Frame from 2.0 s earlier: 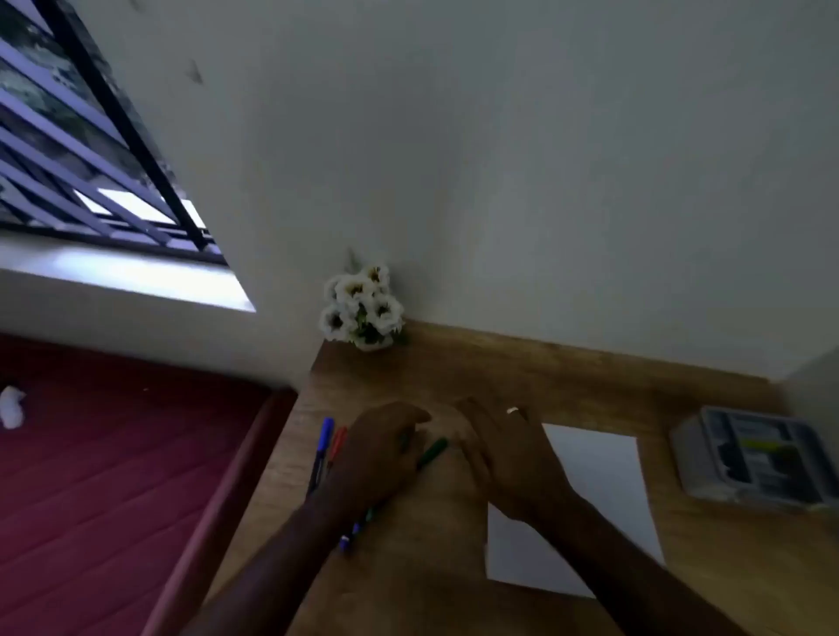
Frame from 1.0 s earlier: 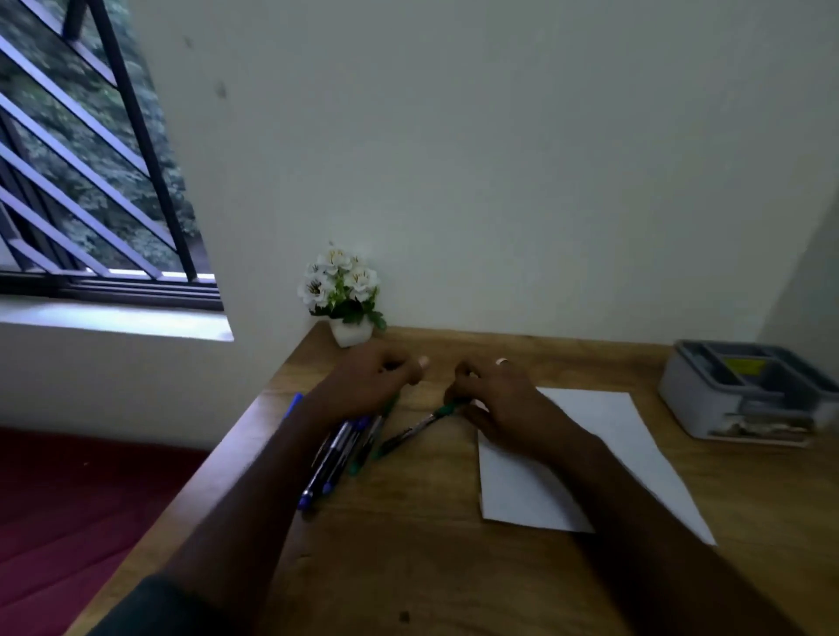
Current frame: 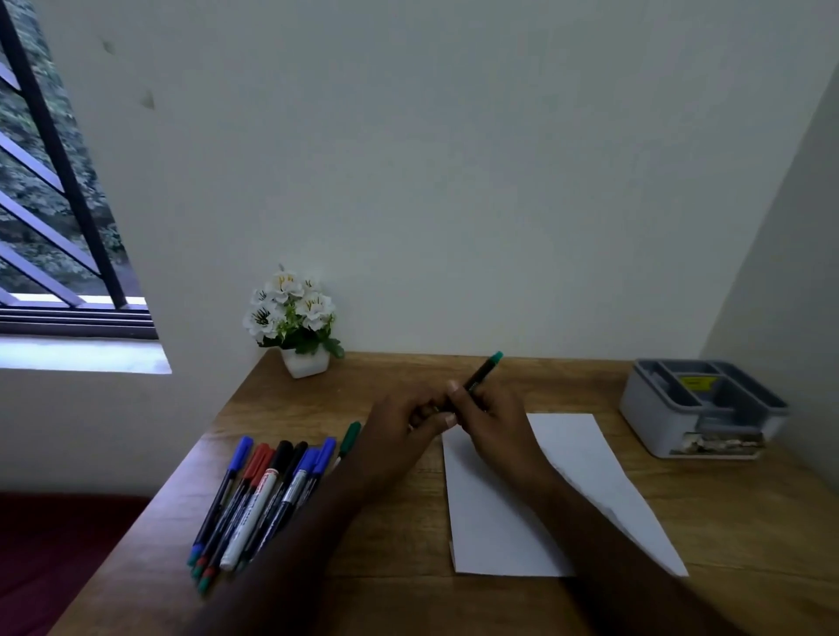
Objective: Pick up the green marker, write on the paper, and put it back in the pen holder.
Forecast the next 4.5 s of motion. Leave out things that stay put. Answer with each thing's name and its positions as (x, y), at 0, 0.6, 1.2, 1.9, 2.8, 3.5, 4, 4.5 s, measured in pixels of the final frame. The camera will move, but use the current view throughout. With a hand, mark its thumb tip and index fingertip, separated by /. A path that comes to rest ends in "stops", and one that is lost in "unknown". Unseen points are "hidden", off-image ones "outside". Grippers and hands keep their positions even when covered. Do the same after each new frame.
green marker: (469, 384) (476, 377) (499, 449) (516, 465) stops
white sheet of paper: (551, 494) (551, 494) (554, 508) (598, 566) stops
green marker cap: (445, 406) (443, 400) (411, 424) (423, 452) (422, 443) stops
left hand: (454, 411)/(468, 407) (455, 402)/(460, 410) (426, 432)/(426, 423) (458, 488)/(447, 440) (455, 478)/(437, 428) stops
right hand: (451, 380)/(436, 403) (471, 366)/(448, 391) (469, 433)/(476, 444) (472, 467)/(481, 479) (463, 473)/(480, 490) (463, 472)/(479, 488) stops

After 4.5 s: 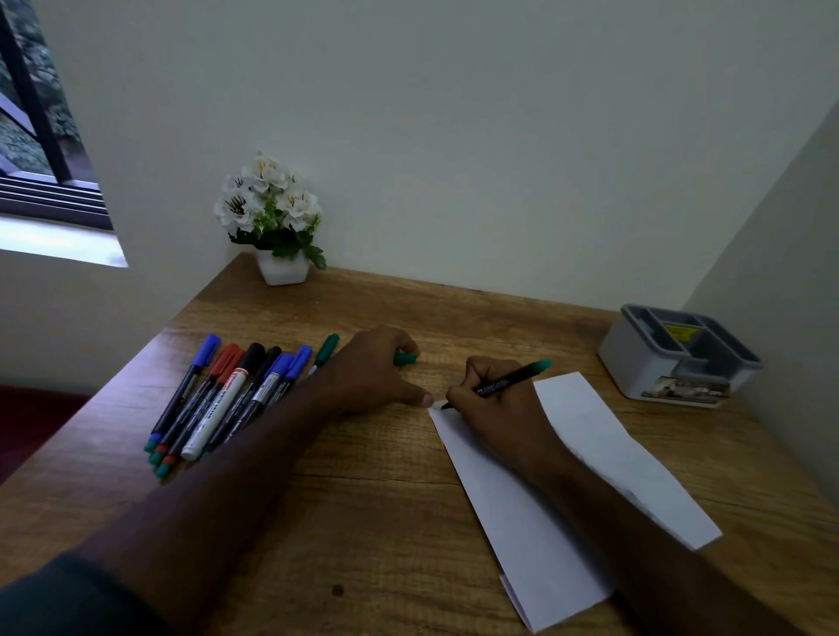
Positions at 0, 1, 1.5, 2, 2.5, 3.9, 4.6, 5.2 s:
green marker: (497, 384) (503, 384) (501, 382) (508, 383) (508, 384) (528, 372) (540, 368) (512, 359)
green marker cap: (405, 357) (423, 387) (422, 388) (422, 388) (422, 388) (423, 388) (442, 350) (473, 341)
left hand: (433, 396)/(421, 347) (436, 398)/(440, 380) (432, 398)/(437, 382) (431, 399)/(438, 382) (430, 399)/(438, 382) (425, 396)/(432, 378) (446, 353)/(462, 344) (453, 358)/(467, 359)
right hand: (448, 389)/(463, 403) (453, 388)/(472, 403) (452, 387)/(471, 400) (462, 385)/(478, 401) (460, 386)/(475, 402) (481, 368)/(485, 383) (498, 355)/(495, 365) (473, 355)/(480, 372)

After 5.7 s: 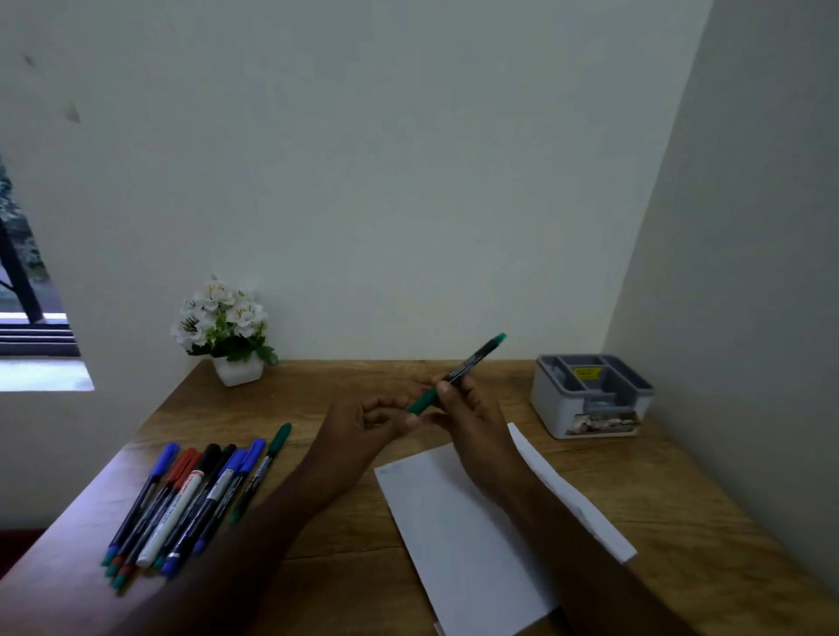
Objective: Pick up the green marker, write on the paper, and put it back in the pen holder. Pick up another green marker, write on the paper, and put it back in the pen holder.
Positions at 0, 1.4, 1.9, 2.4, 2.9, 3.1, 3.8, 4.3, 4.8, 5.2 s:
green marker: (456, 374) hidden (584, 374) stops
green marker: (261, 472) (261, 472) (261, 472) (266, 490) (414, 385) (422, 392) (470, 383) (459, 431) (458, 432) (453, 436)
green marker cap: (422, 401) hidden (589, 363) stops
green marker cap: (279, 441) (279, 441) (279, 441) (334, 427) (390, 414) (395, 418) (394, 425) (378, 445) stops
left hand: (415, 416)/(414, 405) (509, 386)/(505, 385) (264, 450)/(266, 454) (223, 447)/(227, 459) (378, 425)/(384, 405) (412, 427)/(426, 411) (404, 433)/(415, 385) (395, 456)/(396, 426) (388, 474)/(397, 429) (388, 474)/(398, 429)
right hand: (438, 384)/(425, 379) (536, 339)/(552, 342) (313, 459)/(309, 447) (278, 465)/(274, 465) (394, 400)/(387, 401) (404, 402)/(401, 411) (459, 368)/(457, 388) (430, 423)/(412, 433) (415, 449)/(424, 459) (411, 453)/(419, 466)

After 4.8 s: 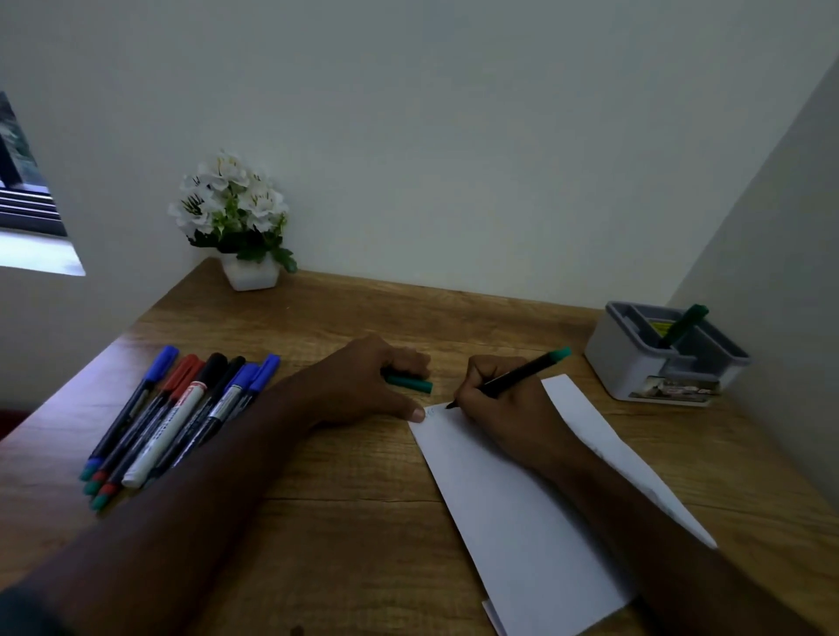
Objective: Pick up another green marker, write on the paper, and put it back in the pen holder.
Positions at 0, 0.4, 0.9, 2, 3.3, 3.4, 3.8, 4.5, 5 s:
right hand: (457, 391)/(467, 403) (452, 394)/(461, 411) (454, 392)/(466, 409) (455, 389)/(468, 408) (458, 385)/(474, 403) (457, 384)/(476, 402) (463, 381)/(480, 400) (461, 383)/(476, 400) (465, 382)/(483, 398)

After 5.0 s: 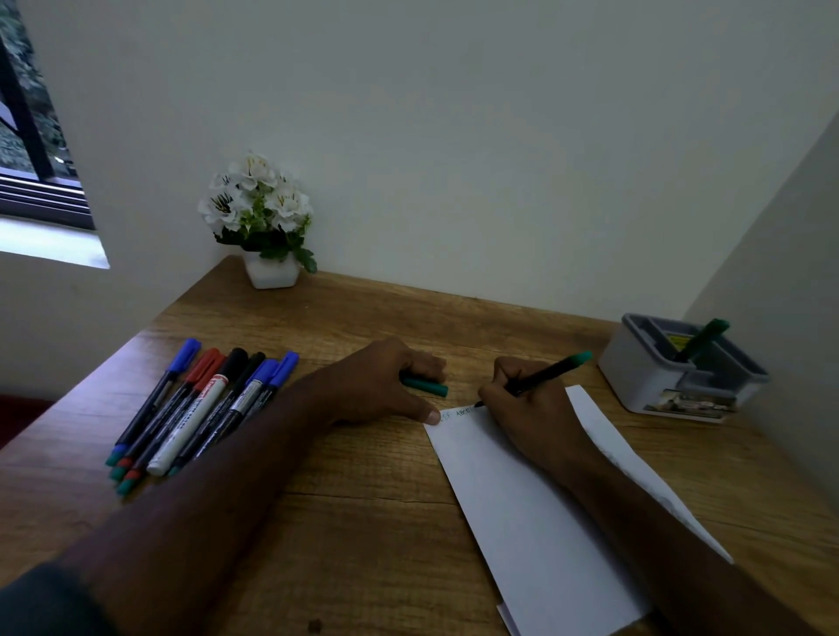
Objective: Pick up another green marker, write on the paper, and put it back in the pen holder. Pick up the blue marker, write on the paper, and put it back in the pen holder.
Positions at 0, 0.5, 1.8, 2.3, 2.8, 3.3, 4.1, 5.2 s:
green marker: (534, 379) (540, 377) (534, 372) (539, 369) (557, 331) (724, 276) hidden (682, 348)
blue marker: (262, 397) (262, 397) (262, 397) (262, 397) (262, 397) (262, 397) (262, 397) (290, 370)
green marker cap: (425, 384) (424, 385) (463, 368) (479, 376) (496, 346) (762, 265) hidden hidden
left hand: (439, 416)/(450, 369) (439, 416)/(450, 370) (457, 363)/(468, 367) (467, 369)/(469, 392) (478, 343)/(487, 358) (579, 312)/(565, 339) (593, 329)/(575, 356) (246, 359)/(255, 364)
right hand: (481, 387)/(500, 404) (487, 383)/(501, 399) (487, 362)/(500, 372) (494, 364)/(507, 378) (511, 340)/(496, 330) (713, 265)/(725, 267) (645, 340)/(667, 315) (281, 396)/(299, 401)

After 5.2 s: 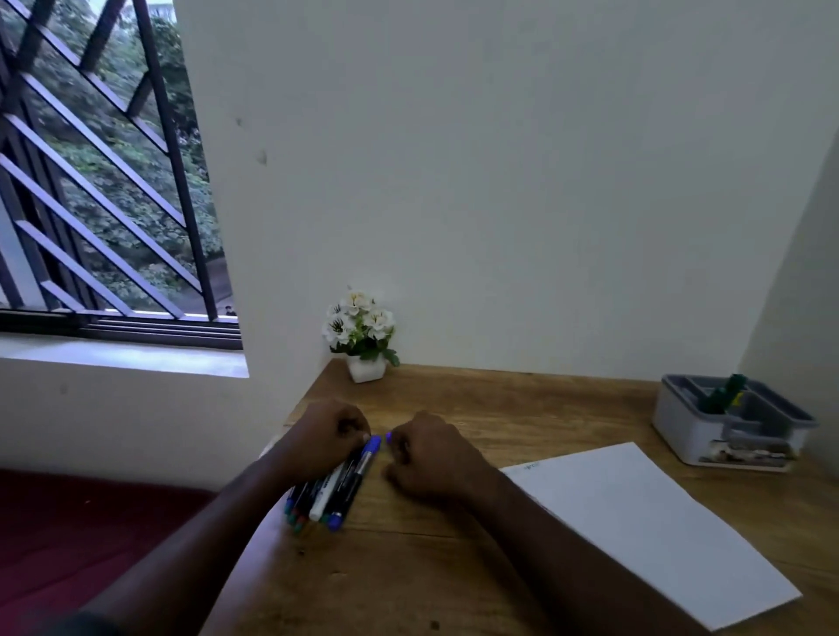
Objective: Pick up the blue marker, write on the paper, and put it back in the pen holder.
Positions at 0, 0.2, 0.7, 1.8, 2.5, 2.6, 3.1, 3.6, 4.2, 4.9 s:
blue marker: (392, 442) (432, 446) (518, 428) (604, 434) (598, 445) stops
blue marker cap: (389, 437) (418, 438) (504, 425) (524, 457) stops
left hand: (361, 435)/(368, 438) (395, 429)/(400, 431) (495, 430)/(501, 411) (535, 466)/(528, 434) (529, 462)/(521, 427) stops
right hand: (389, 461)/(402, 464) (433, 444)/(428, 433) (514, 427)/(522, 439) (574, 404)/(559, 440) (559, 452)/(571, 464) (559, 452)/(570, 464) (557, 452)/(570, 463) (557, 451)/(571, 464) (558, 448)/(571, 461) (561, 448)/(578, 460)

